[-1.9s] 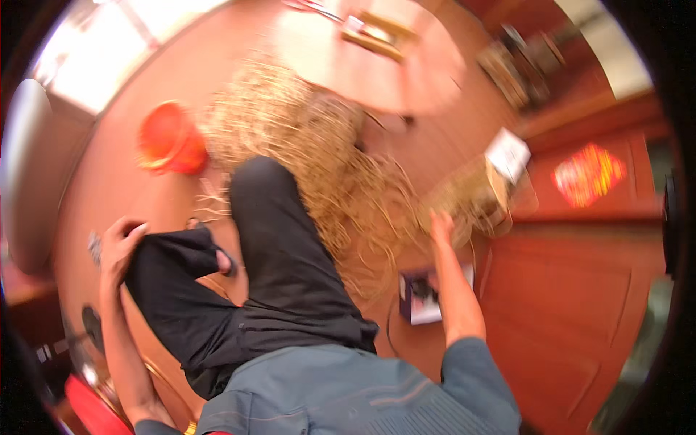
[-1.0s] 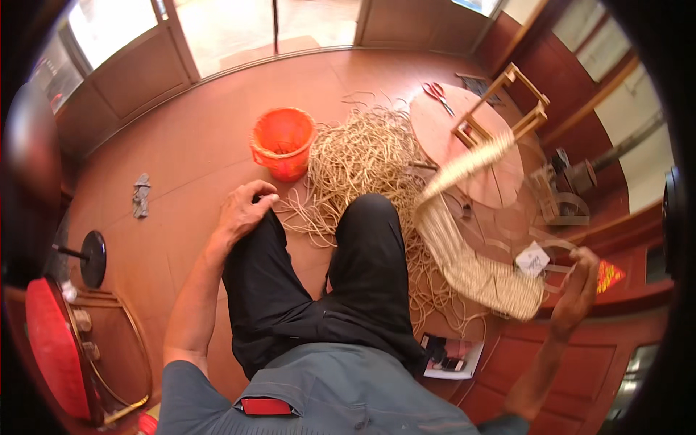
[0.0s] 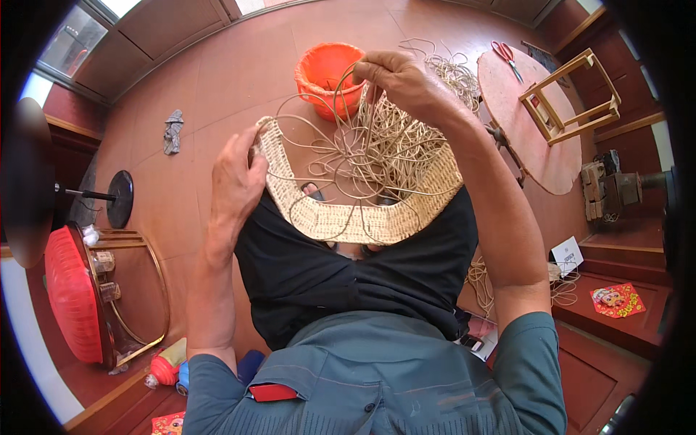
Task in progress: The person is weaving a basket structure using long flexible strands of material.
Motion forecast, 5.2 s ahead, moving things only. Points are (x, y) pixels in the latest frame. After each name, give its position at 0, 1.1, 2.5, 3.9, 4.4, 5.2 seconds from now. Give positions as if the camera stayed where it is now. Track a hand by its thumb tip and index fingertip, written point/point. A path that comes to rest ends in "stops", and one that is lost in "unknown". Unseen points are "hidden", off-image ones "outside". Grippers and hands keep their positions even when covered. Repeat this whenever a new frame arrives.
partly woven wire basket frame: (353, 179) (333, 186) (339, 170) stops
long tan weaving strand: hidden hidden (415, 196) (348, 259) (395, 221) (352, 198)
left hand: (256, 155)/(262, 126) (235, 163)/(241, 131) (383, 219)/(387, 216) (97, 340)/(104, 349) (164, 218)/(169, 208) (330, 258)/(323, 230)
right hand: (357, 67)/(354, 79) (432, 145)/(435, 143) (481, 151)/(464, 152) (516, 155)/(508, 151) (475, 168)/(452, 172) (351, 201)/(328, 214)

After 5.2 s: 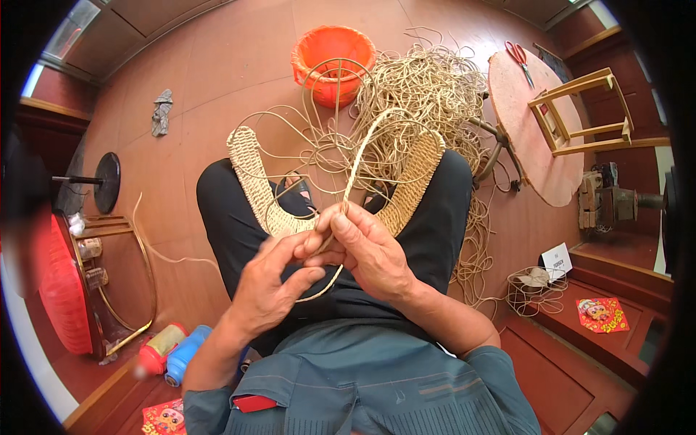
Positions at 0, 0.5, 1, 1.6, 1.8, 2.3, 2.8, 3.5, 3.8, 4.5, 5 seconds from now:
long tan weaving strand: (346, 207) (278, 229) (347, 192) (342, 157) (346, 154) (349, 153) (358, 148) (350, 145) (347, 148) (350, 141) (346, 140)
left hand: (319, 269)/(312, 238) (169, 266)/(169, 276) (350, 218)/(344, 172) (327, 175)/(319, 178) (336, 164)/(330, 167) (345, 158)/(341, 153) (358, 150)/(354, 144) (349, 147)/(343, 143) (342, 161)/(337, 155) (349, 137)/(344, 131) (338, 157)/(342, 135)
right hand: (344, 213)/(319, 225) (395, 172)/(370, 174) (360, 190)/(341, 184) (379, 151)/(376, 145) (362, 154)/(356, 148) (355, 151)/(356, 145) (356, 154)/(355, 151) (355, 140)/(358, 138) (356, 145)/(360, 137) (353, 138)/(357, 139) (347, 139)/(349, 139)

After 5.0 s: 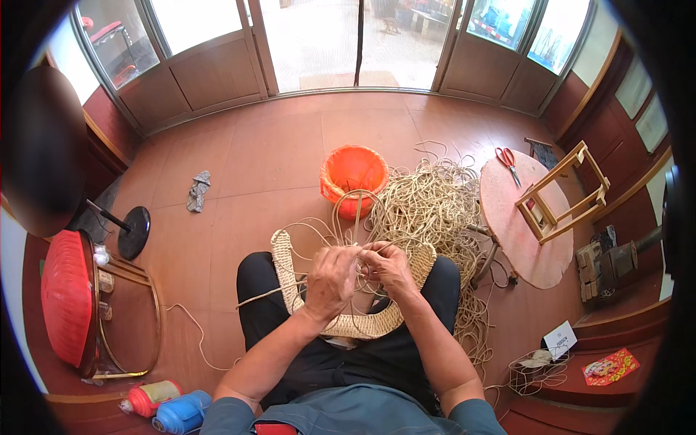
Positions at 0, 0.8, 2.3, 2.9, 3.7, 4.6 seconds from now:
long tan weaving strand: (361, 250) (356, 257) (342, 247) (353, 286) (274, 307) (261, 276)
left hand: (354, 263)/(358, 247) (364, 275)/(349, 243) (353, 286)/(350, 283) (345, 309)/(348, 308) (139, 397)/(134, 394) (157, 299)/(155, 292)
right hand: (362, 250)/(363, 250) (365, 251)/(362, 266) (365, 264)/(372, 253) (361, 267)/(365, 253) (356, 253)/(360, 252) (358, 251)/(364, 249)

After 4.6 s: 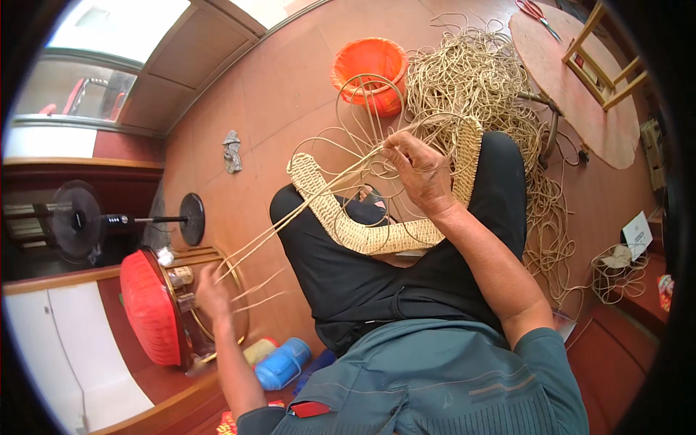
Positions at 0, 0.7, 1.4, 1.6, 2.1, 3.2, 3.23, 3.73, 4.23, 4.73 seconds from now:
partly woven wire basket frame: (378, 183) (378, 183) (392, 180) (390, 181) (390, 181) (390, 181) (389, 181) (381, 182) (378, 183) (386, 186)
long tan weaving strand: (296, 212) (358, 169) (373, 115) (356, 130) (360, 154) (389, 179) (387, 182) (314, 221) (299, 218) (389, 208)
left hand: (215, 272)/(212, 267) (342, 199)/(336, 180) (373, 138)/(367, 116) (389, 183)/(364, 149) (392, 163)/(373, 134) (386, 201)/(392, 204) (380, 206)/(388, 209) (246, 292)/(242, 299) (207, 353)/(195, 352) (386, 252)/(379, 240)
right hand: (387, 150)/(393, 146) (387, 157)/(389, 148) (401, 158)/(395, 147) (402, 160)/(393, 147) (405, 160)/(394, 148) (397, 162)/(398, 146) (395, 162)/(396, 147) (388, 158)/(391, 150) (383, 156)/(388, 153) (390, 154)/(393, 148)

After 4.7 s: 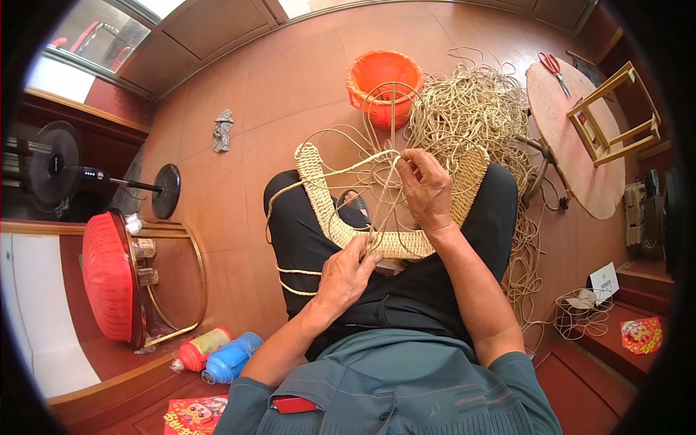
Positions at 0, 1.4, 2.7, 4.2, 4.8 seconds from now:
long tan weaving strand: (387, 212) (302, 225) (399, 124) (397, 93) (386, 97)
left hand: (375, 255)/(369, 243) (129, 271)/(124, 258) (399, 88)/(393, 83) (397, 86)/(399, 95) (360, 82)/(358, 81)
right hand: (399, 160)/(403, 156) (393, 157)/(398, 156) (398, 164)/(416, 161) (412, 89)/(411, 87) (411, 85)/(408, 88)

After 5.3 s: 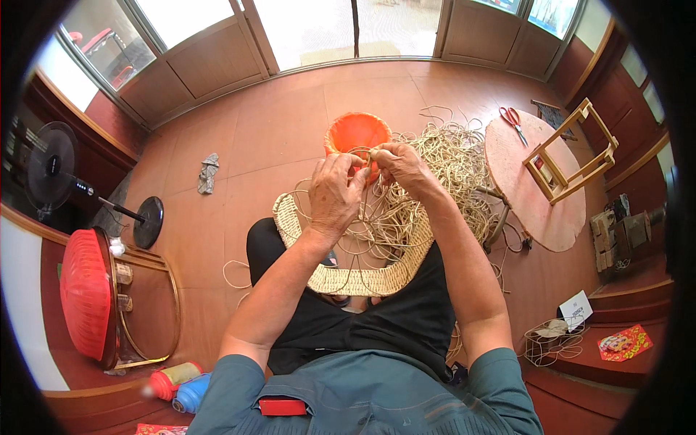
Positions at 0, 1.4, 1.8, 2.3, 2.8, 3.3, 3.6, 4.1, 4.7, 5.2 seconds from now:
long tan weaving strand: (365, 163) (333, 152) (245, 212) (276, 172) (290, 252) (198, 335) (232, 328) (365, 172) (368, 160) (368, 157)
left hand: (367, 170)/(358, 168) (296, 157)/(315, 168) (111, 296)/(120, 298) (175, 261)/(175, 260) (249, 272)/(258, 273) (94, 329)/(92, 333) (214, 240)/(215, 236) (370, 174)/(363, 170) (372, 160)/(364, 166) (367, 149)/(377, 158)
right hand: (372, 152)/(371, 165) (365, 148)/(373, 151) (361, 144)/(367, 147) (363, 140)/(367, 150) (367, 144)/(368, 144) (366, 142)/(368, 150) (367, 142)/(369, 150) (366, 141)/(370, 149) (366, 144)/(368, 154) (374, 155)/(369, 155)

